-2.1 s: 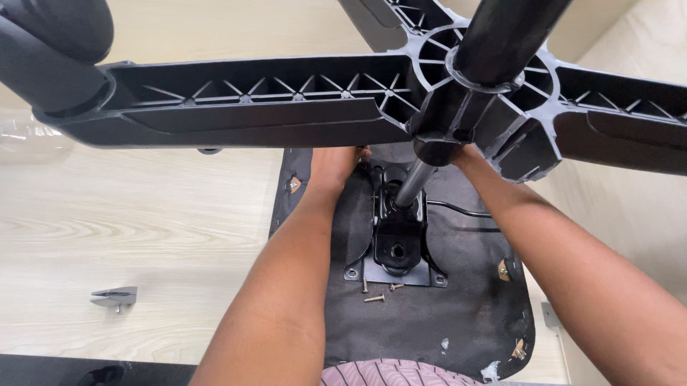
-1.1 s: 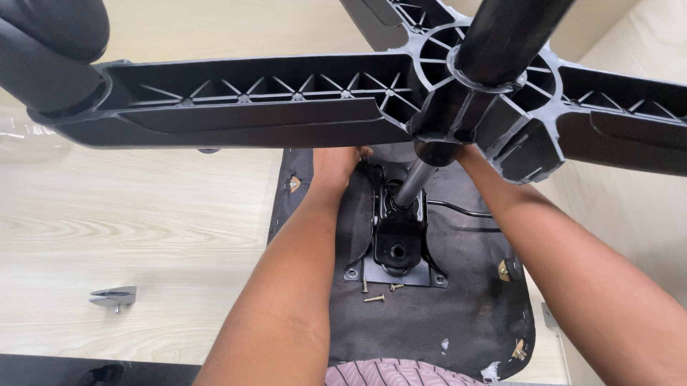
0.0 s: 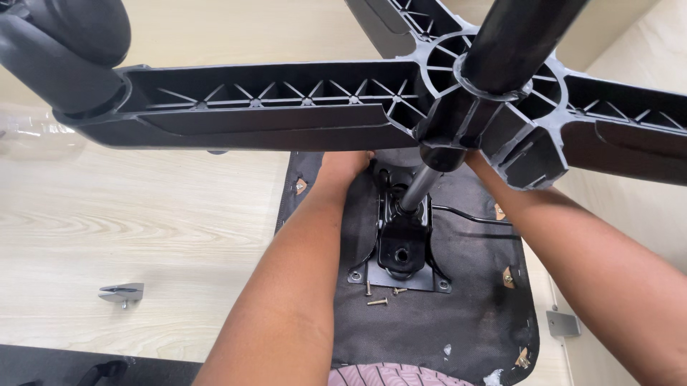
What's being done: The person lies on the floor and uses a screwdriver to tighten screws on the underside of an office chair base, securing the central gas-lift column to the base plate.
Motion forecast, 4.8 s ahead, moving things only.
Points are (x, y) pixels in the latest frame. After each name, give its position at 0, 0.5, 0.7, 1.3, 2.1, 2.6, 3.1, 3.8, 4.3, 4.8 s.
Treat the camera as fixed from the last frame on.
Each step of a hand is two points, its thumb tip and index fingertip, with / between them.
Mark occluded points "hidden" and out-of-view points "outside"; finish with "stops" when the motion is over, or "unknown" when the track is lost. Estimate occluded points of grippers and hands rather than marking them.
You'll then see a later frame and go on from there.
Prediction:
left hand: (371, 153)/(368, 146) (374, 154)/(370, 148) (373, 154)/(369, 152) (363, 157)/(368, 158) (373, 138)/(376, 131) (376, 134)/(376, 127) (378, 137)/(379, 129) (379, 130)/(381, 124) (372, 134)/(376, 128) (378, 134)/(372, 124)
right hand: (435, 130)/(430, 133) (467, 102)/(461, 105) (459, 110)/(454, 114) (439, 123)/(438, 124) (425, 126)/(421, 130) (426, 141)/(424, 143) (430, 137)/(427, 139) unknown

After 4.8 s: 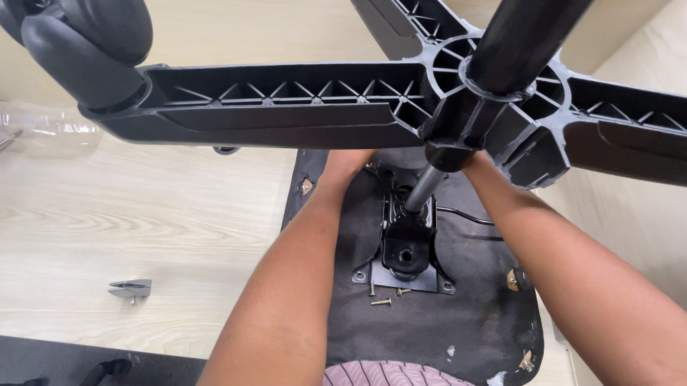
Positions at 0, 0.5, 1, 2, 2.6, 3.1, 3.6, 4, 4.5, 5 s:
left hand: (381, 133)/(375, 124) (376, 133)/(377, 127) (370, 138)/(375, 131) (372, 140)/(370, 137) (373, 137)/(369, 133) (373, 131)/(371, 123) (368, 131)/(366, 129) (370, 130)/(364, 119) (375, 127)/(374, 122) (378, 131)/(374, 126)

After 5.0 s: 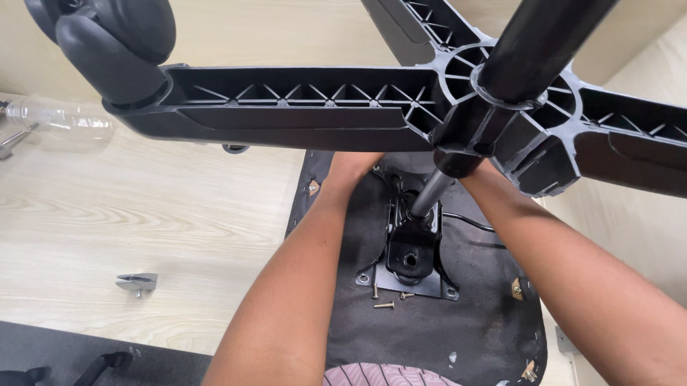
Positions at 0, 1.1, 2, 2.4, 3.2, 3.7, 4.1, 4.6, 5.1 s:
left hand: (389, 134)/(385, 129) (386, 144)/(385, 141) (386, 174)/(397, 143) (373, 171)/(407, 157) (310, 138)/(346, 151) (311, 143)/(346, 124) (316, 142)/(356, 134) (311, 143)/(349, 123) (345, 162)/(359, 135)

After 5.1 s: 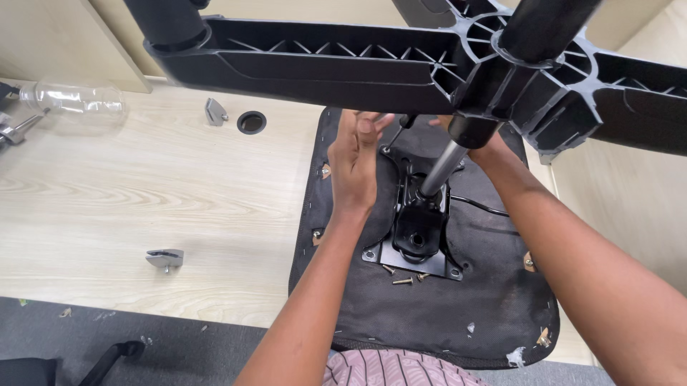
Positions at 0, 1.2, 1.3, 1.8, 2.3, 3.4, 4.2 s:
black-handled screwdriver: (406, 121) (396, 124) stops
left hand: (366, 123)/(376, 103) (377, 186)/(379, 151) (378, 182)/(380, 150) (383, 178)/(377, 148) (383, 173)/(373, 148) (381, 167)/(373, 142) (395, 159)/(382, 174)
right hand: (440, 111)/(440, 113) (426, 110)/(419, 112) (425, 112)/(417, 107) (419, 116)/(417, 110) (418, 119)/(421, 118) (413, 112)/(421, 107) (425, 126)/(435, 117)

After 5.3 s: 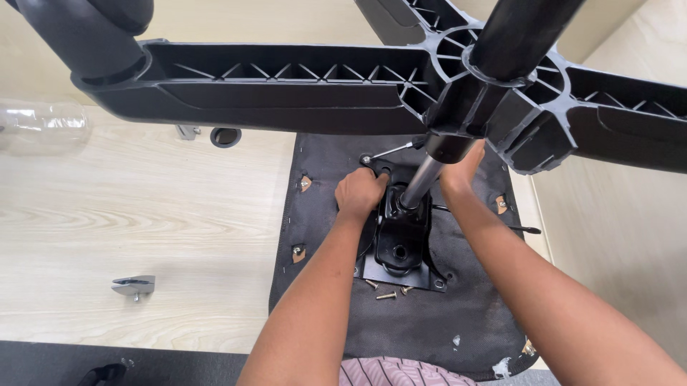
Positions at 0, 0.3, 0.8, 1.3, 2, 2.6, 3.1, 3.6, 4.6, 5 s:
black-handled screwdriver: (415, 144) (405, 139) (380, 136) (374, 141) (374, 142) hidden hidden hidden hidden hidden
right hand: (450, 132)/(457, 132) (433, 139)/(440, 129) (409, 129)/(413, 126) (406, 125)/(410, 121) (400, 130)/(404, 124) unknown

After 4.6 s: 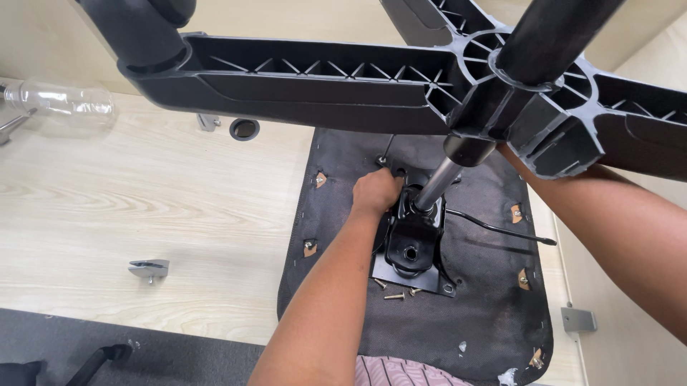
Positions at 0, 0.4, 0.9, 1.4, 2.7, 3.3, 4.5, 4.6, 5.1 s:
left hand: (398, 178)/(390, 189) (398, 177)/(390, 191) (399, 138)/(399, 131) (404, 121)/(400, 115) (394, 129)/(395, 120) (396, 118)/(395, 111) (395, 121)/(396, 111) (400, 124)/(398, 114) (395, 132)/(391, 124)

